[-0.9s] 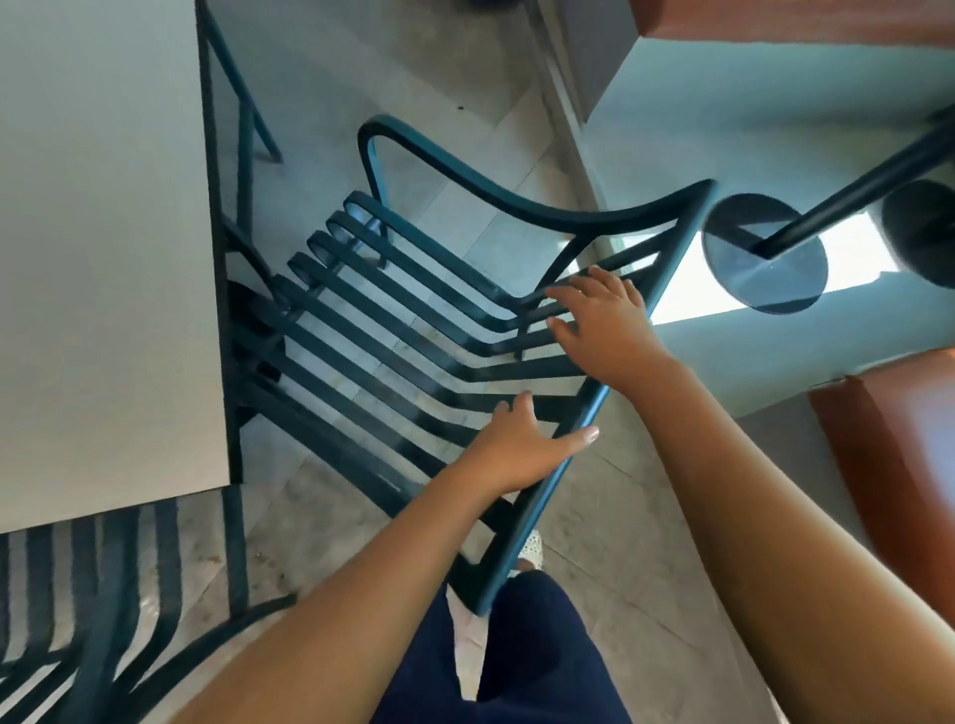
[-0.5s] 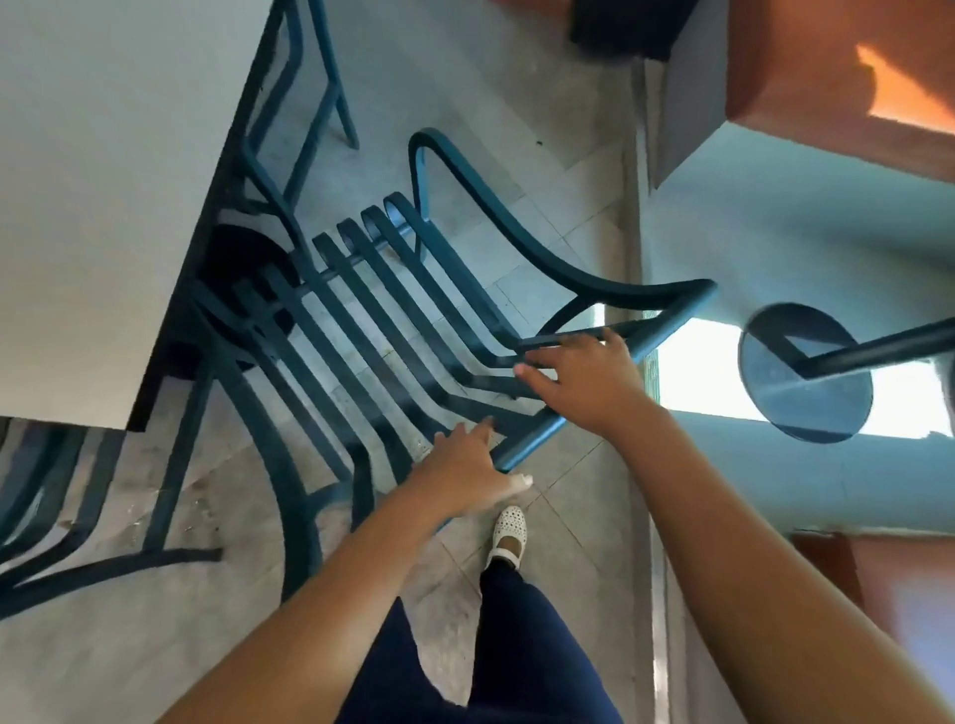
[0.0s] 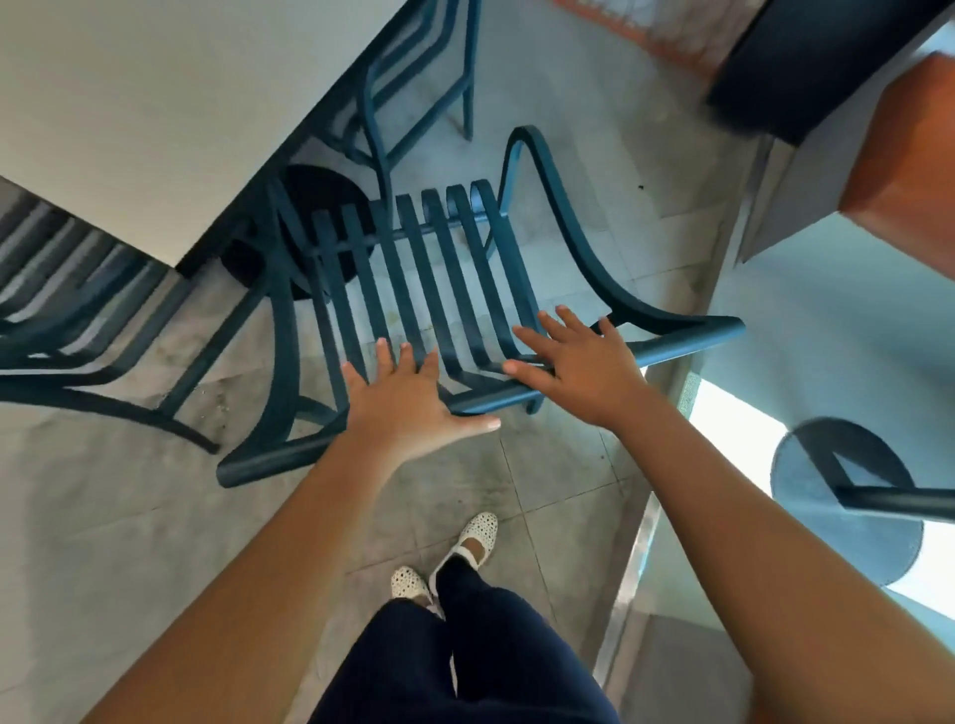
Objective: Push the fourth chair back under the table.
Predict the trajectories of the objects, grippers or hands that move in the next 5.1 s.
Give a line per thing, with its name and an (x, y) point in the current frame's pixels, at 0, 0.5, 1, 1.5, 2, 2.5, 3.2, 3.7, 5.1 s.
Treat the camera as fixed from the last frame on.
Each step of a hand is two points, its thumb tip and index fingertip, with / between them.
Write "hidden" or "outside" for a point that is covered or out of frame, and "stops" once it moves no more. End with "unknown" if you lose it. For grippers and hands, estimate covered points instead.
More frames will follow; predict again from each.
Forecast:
teal slatted armchair: (433, 321) (439, 343) (502, 337) (545, 354) (548, 308) (576, 232) (548, 179) (535, 165) (564, 111)
left hand: (497, 418)/(431, 345) (445, 422)/(416, 433) (496, 443)/(463, 455) (592, 438)/(576, 461) (615, 377)/(594, 406) (635, 304)/(607, 341) (602, 267)/(586, 288) (585, 269)/(565, 280) (631, 71)/(561, 95)
right hand: (510, 364)/(514, 322) (528, 348)/(554, 381) (598, 350)/(632, 385) (654, 327)/(680, 349) (658, 272)/(677, 289) (660, 204)/(683, 219) (628, 149)/(651, 166) (618, 147)/(628, 169) (640, 44)/(610, 28)

